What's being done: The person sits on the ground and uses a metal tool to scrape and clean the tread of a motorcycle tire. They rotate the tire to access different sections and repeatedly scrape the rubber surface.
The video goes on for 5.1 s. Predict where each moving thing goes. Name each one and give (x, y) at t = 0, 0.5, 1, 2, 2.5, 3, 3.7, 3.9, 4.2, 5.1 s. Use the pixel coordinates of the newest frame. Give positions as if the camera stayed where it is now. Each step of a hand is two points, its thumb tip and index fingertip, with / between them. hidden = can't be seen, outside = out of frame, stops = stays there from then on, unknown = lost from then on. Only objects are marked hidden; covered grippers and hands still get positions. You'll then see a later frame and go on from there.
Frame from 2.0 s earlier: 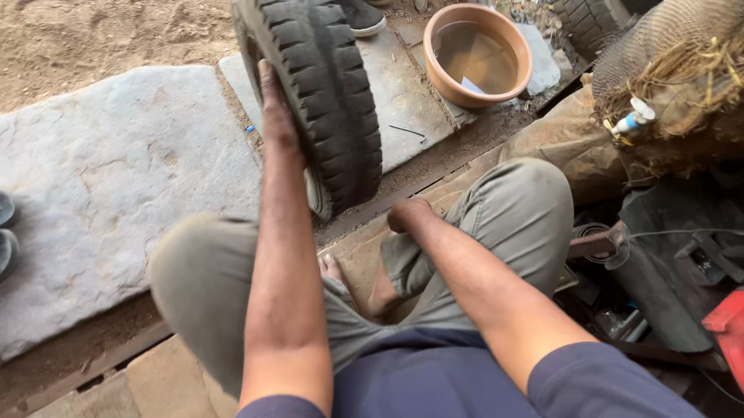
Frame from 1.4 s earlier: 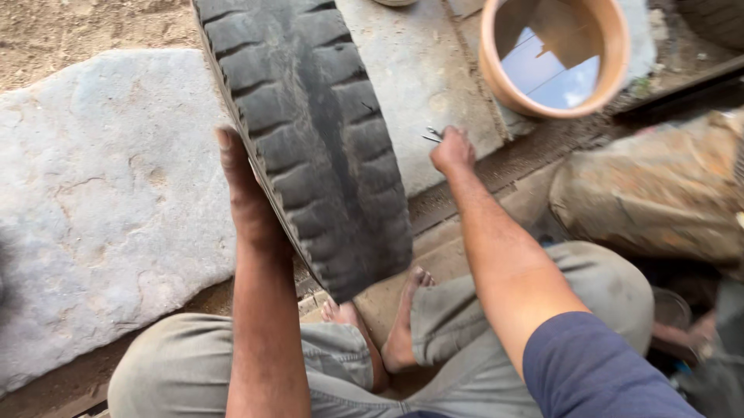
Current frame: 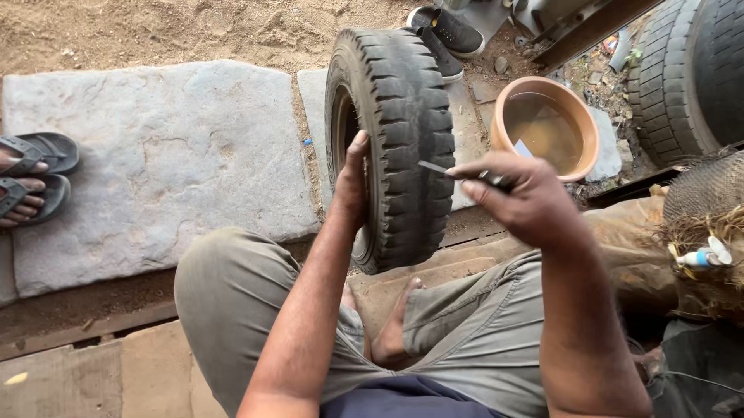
small black tire: (389, 149) (387, 147) (385, 143) (384, 141) (383, 141) (386, 135) (386, 146) (383, 143) (381, 140) (379, 137)
thin metal pick: (442, 171) (417, 191) (413, 191) (406, 191) (411, 193) (387, 199) (410, 191) (398, 203) (398, 193) (436, 194)
open-ended metal wrench: (493, 179) (459, 202) (449, 198) (440, 221) (456, 205) (484, 162) (443, 183) (494, 185) (417, 233) (465, 227)
left hand: (360, 136)/(393, 135) (356, 132)/(392, 140) (361, 134)/(393, 144) (358, 128)/(398, 141) (357, 131)/(393, 141) (362, 132)/(394, 149) (362, 136)/(391, 147) (354, 135)/(389, 141) (354, 131)/(391, 147) (341, 119)/(384, 122)
right hand: (465, 189)/(454, 176) (432, 208)/(425, 194) (427, 207)/(420, 193) (421, 207)/(415, 192) (427, 209)/(420, 196) (425, 204)/(424, 204) (424, 197)/(418, 189) (425, 205)/(420, 205) (415, 219)/(405, 197) (447, 215)/(440, 198)

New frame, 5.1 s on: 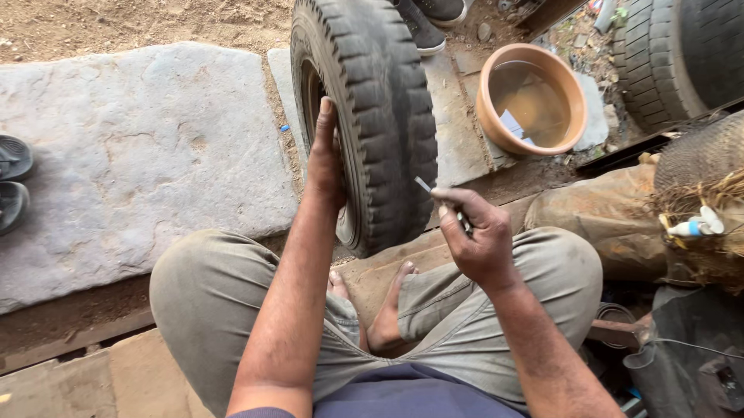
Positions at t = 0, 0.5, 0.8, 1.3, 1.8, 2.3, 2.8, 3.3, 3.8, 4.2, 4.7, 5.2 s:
small black tire: (367, 122) (365, 114) (361, 113) (364, 119) (356, 127) (353, 131) (352, 138) (358, 123) (350, 118) (344, 111) (348, 112) (345, 134)
thin metal pick: (429, 189) (417, 168) (452, 149) (440, 157) (441, 155) (437, 160) (420, 134) (435, 150) (426, 161) (418, 169) (422, 159) (434, 160)
open-ended metal wrench: (463, 219) (451, 192) (478, 177) (476, 173) (479, 178) (473, 168) (465, 154) (475, 168) hidden hidden hidden (467, 183)
left hand: (323, 105)/(373, 105) (326, 115)/(359, 121) (320, 114)/(355, 113) (316, 99)/(355, 124) (294, 93)/(339, 84) (296, 82)/(347, 79) (296, 83)/(355, 82) (296, 82)/(345, 90) (308, 117)/(343, 117) (293, 98)/(323, 100) (294, 113)/(339, 110) (277, 89)/(330, 115)
right hand: (443, 207)/(436, 190) (430, 181)/(420, 167) (457, 166)/(451, 150) (452, 170)/(441, 156) (455, 172)/(445, 158) (456, 174)/(441, 157) (421, 137)/(414, 114) (444, 167)/(437, 152) (438, 170)/(429, 158) (430, 179)/(418, 168) (433, 170)/(422, 158) (448, 175)/(438, 159)

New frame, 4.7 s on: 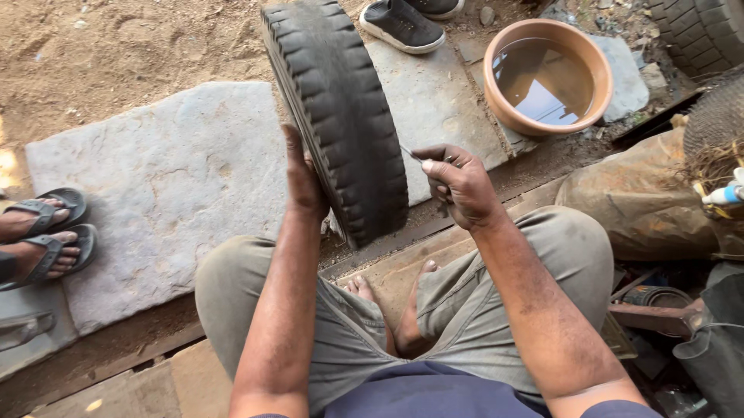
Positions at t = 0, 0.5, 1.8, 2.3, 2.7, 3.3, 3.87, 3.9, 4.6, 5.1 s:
small black tire: (337, 123) (329, 146) (332, 151) (331, 156) (331, 155) (333, 158) stops
thin metal pick: (415, 157) (421, 158) (352, 143) (343, 168) (337, 168) (338, 172) (331, 178) (331, 178) (339, 142) (309, 111)
open-ended metal wrench: hidden (457, 176) (402, 161) (387, 178) (378, 175) (378, 173) (365, 208) (365, 207) (388, 155) (343, 114)
left hand: (281, 134)/(333, 122) (257, 117)/(312, 130) (261, 123)/(319, 112) (263, 125)/(322, 115) (264, 126)/(323, 117) (267, 126)/(327, 114) (265, 128)/(325, 114) (266, 128)/(325, 115) (275, 127)/(333, 126) (275, 126)/(332, 125)
right hand: (427, 166)/(416, 156) (436, 171)/(425, 156) (374, 165)/(363, 150) (362, 183)/(353, 170) (355, 183)/(347, 169) (356, 182)/(347, 171) (347, 191)/(334, 181) (348, 191)/(334, 181) (367, 155)/(355, 144) (324, 120)/(318, 108)

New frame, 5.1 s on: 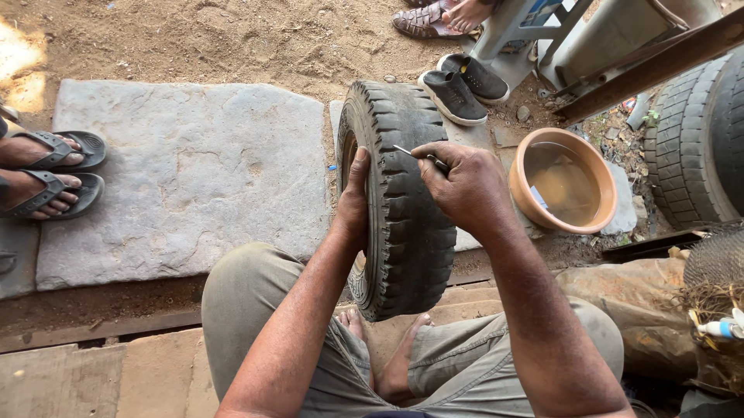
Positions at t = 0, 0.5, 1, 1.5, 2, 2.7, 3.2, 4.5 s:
small black tire: (398, 197) (396, 201) (392, 199) (394, 192) (392, 192) (394, 198) (395, 199) (390, 170)
thin metal pick: (408, 152) (403, 152) (399, 152) (453, 169) (475, 176) (444, 201) stops
open-ended metal wrench: (438, 164) (427, 173) (416, 182) (496, 202) (516, 205) hidden hidden hidden
left hand: (358, 152)/(400, 166) (356, 154)/(401, 160) (356, 149)/(401, 158) (353, 144)/(396, 149) (346, 142)/(392, 146) (352, 157)/(390, 160) (348, 164)/(393, 170) (346, 157)/(391, 160)
right hand: (421, 163)/(415, 152) (410, 146)/(411, 135) (408, 170)/(405, 151) (479, 178)/(462, 166) (495, 190)/(486, 169) (419, 209)/(412, 204) (419, 210)/(408, 206) (437, 217)/(433, 225)

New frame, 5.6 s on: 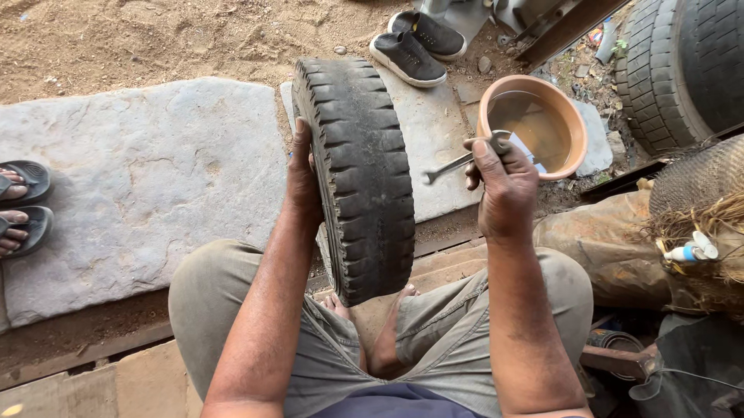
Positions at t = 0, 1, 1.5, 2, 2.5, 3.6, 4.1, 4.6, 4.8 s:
small black tire: (355, 179) (360, 188) (360, 191) (358, 190) (355, 187) (353, 169) (353, 163) stops
open-ended metal wrench: (463, 160) (443, 154) (451, 80) (398, 165) (479, 188) (385, 160) (435, 169) (377, 182) (432, 209)
left hand: (296, 124)/(349, 121) (305, 135)/(360, 134) (307, 137)/(361, 137) (305, 133)/(361, 131) (297, 132)/(354, 130) (299, 130)/(361, 134) (303, 130)/(355, 127) stops
right hand: (479, 147)/(472, 144) (415, 166)/(401, 156) (454, 135)/(456, 115) (431, 180)/(433, 162) (459, 222)/(454, 204) (400, 186)/(399, 175) (444, 203)/(449, 173) (399, 209)/(398, 185) (413, 225)/(413, 205)

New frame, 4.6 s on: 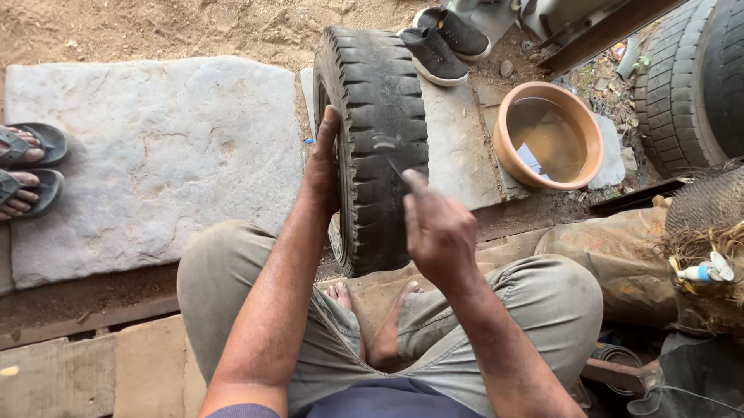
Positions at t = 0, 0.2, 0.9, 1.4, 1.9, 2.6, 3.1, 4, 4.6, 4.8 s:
open-ended metal wrench: (396, 170) (454, 199) (499, 195) (411, 207) (453, 232) (404, 206) (451, 233) (449, 176) (455, 163) (492, 165)
left hand: (327, 110)/(372, 112) (322, 111)/(370, 111) (321, 112)/(365, 111) (322, 112)/(361, 110) (323, 113)/(357, 113) (321, 110)/(357, 107) (318, 109)/(357, 107) (315, 120)/(345, 125) (313, 104)/(358, 106) (307, 100)/(348, 95)
right hand: (417, 198)/(418, 173) (433, 214)/(434, 194) (472, 206)/(468, 193) (416, 228)/(416, 232) (425, 227)/(426, 229) (412, 227)/(418, 235) (418, 248)/(418, 253) (434, 182)/(416, 187) (443, 181)/(426, 179) (477, 182)/(460, 173)

